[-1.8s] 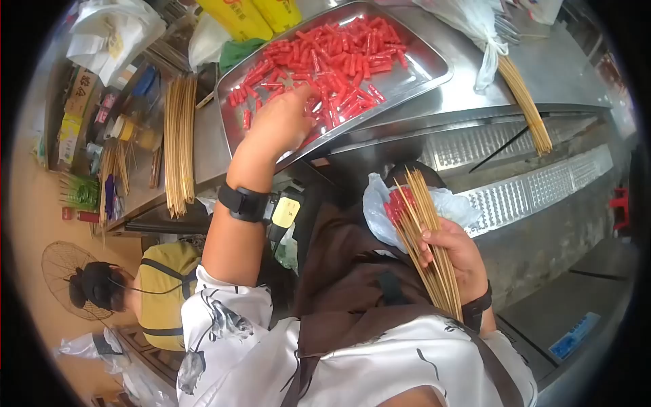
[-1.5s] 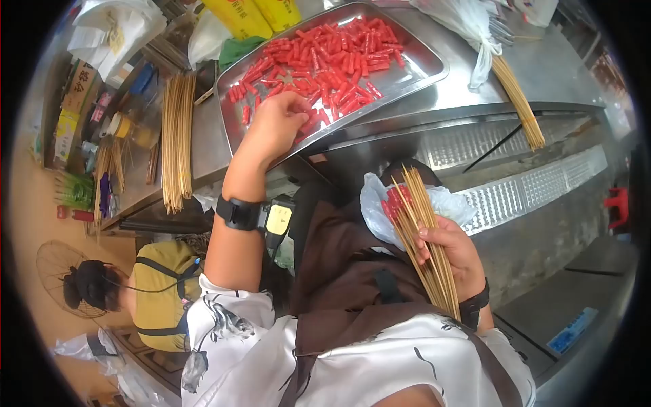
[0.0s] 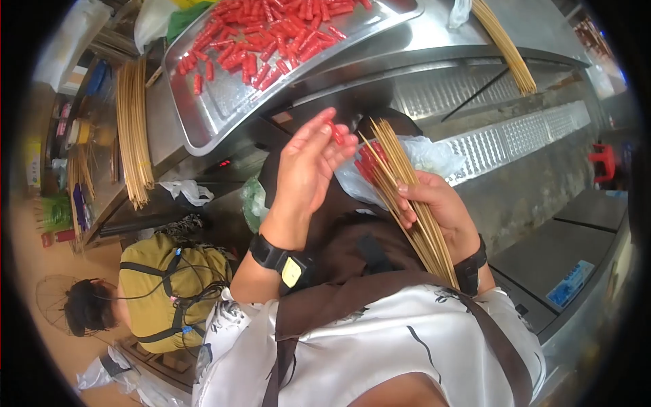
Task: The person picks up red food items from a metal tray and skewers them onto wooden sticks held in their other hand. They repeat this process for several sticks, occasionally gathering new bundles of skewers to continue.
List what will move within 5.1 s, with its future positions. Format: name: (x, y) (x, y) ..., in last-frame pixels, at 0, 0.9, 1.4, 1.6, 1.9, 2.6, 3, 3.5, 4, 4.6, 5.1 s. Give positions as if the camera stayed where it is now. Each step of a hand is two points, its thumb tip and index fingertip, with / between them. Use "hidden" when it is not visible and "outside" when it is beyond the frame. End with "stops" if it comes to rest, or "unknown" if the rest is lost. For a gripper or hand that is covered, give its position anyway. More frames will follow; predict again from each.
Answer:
small red sausage: (337, 133) (345, 134) (346, 134) (350, 136) (355, 141) (364, 150) (361, 156) (375, 155) hidden hidden hidden
left hand: (322, 125)/(332, 111) (336, 125)/(339, 116) (339, 125)/(342, 115) (343, 127)/(346, 116) (347, 134)/(351, 125) (355, 142)/(362, 136) (354, 147)/(359, 142) (375, 132)/(376, 125) (369, 140)/(368, 140) (268, 75)/(265, 65) (311, 129)/(325, 121)
right hand: (401, 187)/(399, 188) (393, 190)/(387, 186) (395, 187)/(390, 185) (394, 186)/(390, 185) (396, 185)/(392, 186) (397, 187)/(395, 186) (400, 186)/(390, 176) (407, 185)/(395, 176) (404, 187)/(399, 182) (410, 182)/(406, 183) (402, 184)/(398, 185)

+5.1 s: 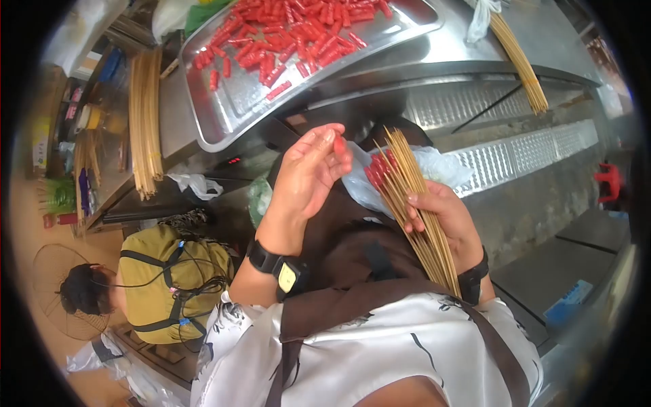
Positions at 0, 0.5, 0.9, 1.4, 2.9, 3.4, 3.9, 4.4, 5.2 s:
small red sausage: (339, 143) (360, 139) (361, 138) (363, 140) (374, 169) (387, 160) hidden hidden hidden
left hand: (326, 134)/(341, 127) (348, 133)/(355, 127) (349, 132)/(356, 124) (354, 132)/(358, 124) (375, 154)/(376, 149) (386, 143)/(388, 136) (366, 145)/(364, 144) (281, 94)/(286, 85) (350, 135)/(355, 128)
right hand: (411, 194)/(407, 195) (406, 196)/(400, 195) (403, 196)/(397, 194) (404, 195)/(396, 193) (404, 206)/(395, 195) (416, 199)/(407, 188) (414, 198)/(411, 192) (417, 195)/(413, 191) (410, 198)/(403, 196)

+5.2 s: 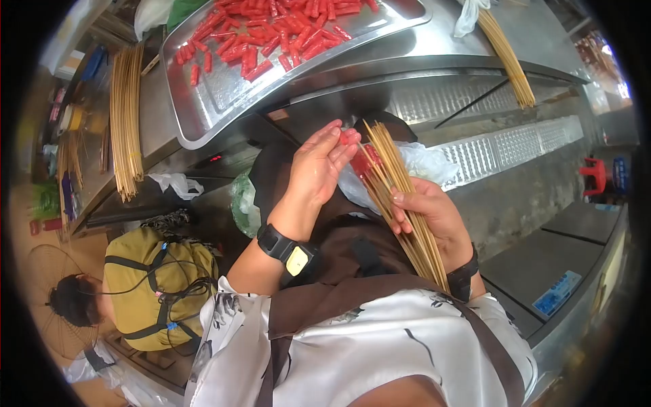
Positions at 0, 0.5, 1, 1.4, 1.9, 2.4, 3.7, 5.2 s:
bundle of wooden skewers: (410, 209) (405, 205) (404, 203) (404, 203) (402, 202) (403, 201) (407, 205) (391, 203)
small red sausage: (349, 136) (349, 133) (348, 136) (352, 138) (355, 143) (352, 138) hidden (335, 144)
left hand: (334, 129)/(339, 123) (338, 124)/(342, 117) (338, 128)/(341, 121) (341, 131)/(343, 121) (349, 134)/(353, 125) (343, 135)/(347, 122) (321, 135)/(328, 127) (324, 135)/(327, 130)
right hand: (397, 193)/(390, 191) (391, 192)/(386, 190) (392, 192)/(387, 190) (391, 192)/(386, 191) (391, 193)/(389, 192) (393, 190)/(388, 188) (388, 197)/(382, 199) (378, 200)/(376, 198)

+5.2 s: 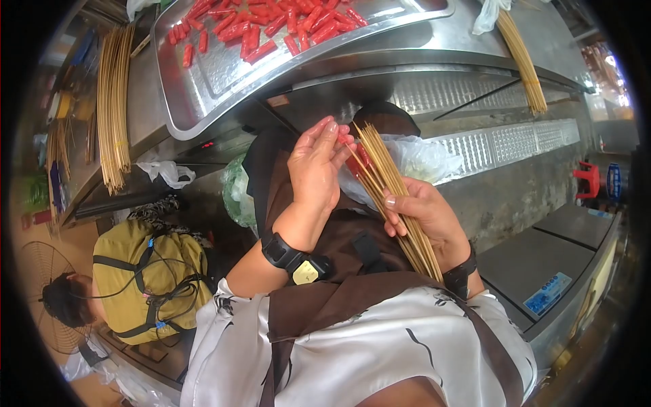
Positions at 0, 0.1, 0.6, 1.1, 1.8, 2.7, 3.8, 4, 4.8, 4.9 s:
bundle of wooden skewers: (401, 203) (401, 203) (407, 201) (412, 209) (414, 207) (422, 205) (422, 203) (421, 206) (411, 205) (411, 204)
small red sausage: (342, 136) (342, 137) (350, 134) (350, 144) (352, 148) hidden hidden hidden hidden hidden
small red sausage: (260, 51) (260, 51) (260, 51) (260, 51) (260, 51) (260, 51) (253, 56) (330, 120) (351, 130) (352, 130)
left hand: (330, 126)/(332, 120) (331, 125)/(333, 120) (341, 127)/(341, 117) (343, 131)/(346, 125) (347, 141)/(347, 133) (381, 136)/(377, 125) (264, 41)/(256, 16) (323, 120)/(327, 92) (343, 120)/(344, 110) (345, 122)/(345, 111)
right hand: (388, 199)/(384, 197) (388, 199)/(385, 196) (392, 192)/(389, 191) (388, 194)/(388, 197) (395, 200)/(388, 190) (410, 196)/(397, 184) (411, 194)/(408, 192) (411, 193)/(407, 193) (400, 194)/(397, 194) (400, 192)/(397, 193)

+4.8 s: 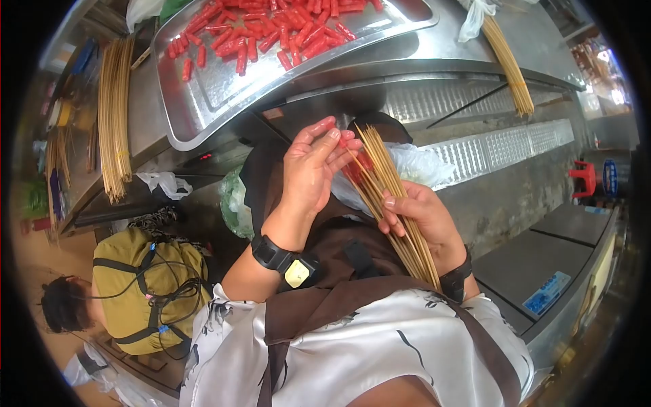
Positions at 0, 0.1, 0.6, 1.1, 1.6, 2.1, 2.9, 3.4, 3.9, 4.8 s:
bundle of wooden skewers: (399, 209) (399, 208) (399, 205) (398, 206) (397, 206) (399, 206) (418, 212) (418, 210) (411, 207) (414, 207)
small red sausage: (341, 139) (342, 140) (343, 140) (346, 148) (347, 150) (352, 156) (372, 157) hidden hidden hidden
left hand: (333, 130)/(334, 121) (335, 133)/(335, 121) (335, 133)/(336, 124) (338, 140)/(339, 132) (341, 144)/(342, 137) (347, 149)/(348, 142) (373, 146)/(370, 141) (381, 141)/(382, 133) (361, 150)/(359, 149) (261, 47)/(258, 25)
right hand: (388, 198)/(386, 199) (388, 197)/(386, 198) (389, 194)/(385, 193) (388, 193)/(384, 193) (388, 195)/(385, 194) (389, 195)/(386, 195) (407, 198)/(397, 191) (407, 198)/(392, 186) (402, 196)/(397, 193) (405, 190)/(403, 196)

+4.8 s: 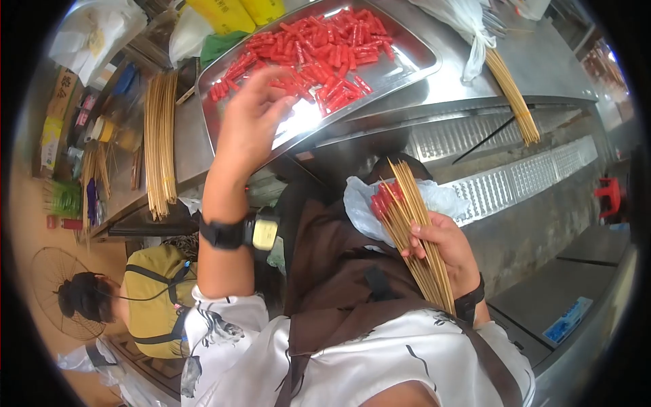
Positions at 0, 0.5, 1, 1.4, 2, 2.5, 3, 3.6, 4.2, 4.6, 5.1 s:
small red sausage: (280, 90) (357, 178) (364, 178) (366, 181) (371, 187) (375, 197) (378, 204) hidden hidden hidden hidden
small red sausage: hidden hidden hidden hidden hidden hidden hidden hidden hidden (279, 95) (354, 172)
left hand: (291, 105)/(288, 85) (346, 175)/(352, 166) (357, 172)/(359, 162) (363, 179)/(362, 167) (369, 190)/(369, 178) (371, 192)/(371, 187) (374, 171)/(375, 160) (374, 178)/(376, 181) (277, 115)/(261, 104) (284, 116)/(282, 89) (343, 166)/(349, 155)
right hand: (414, 223)/(413, 229) (406, 232)/(402, 229) (403, 229)/(400, 228) (405, 227)/(399, 226) (403, 225)/(399, 226) (400, 233)/(394, 224) (407, 233)/(399, 228) (407, 227)/(401, 225) (408, 224)/(405, 224) (408, 226)/(403, 227) (405, 233)/(397, 228)

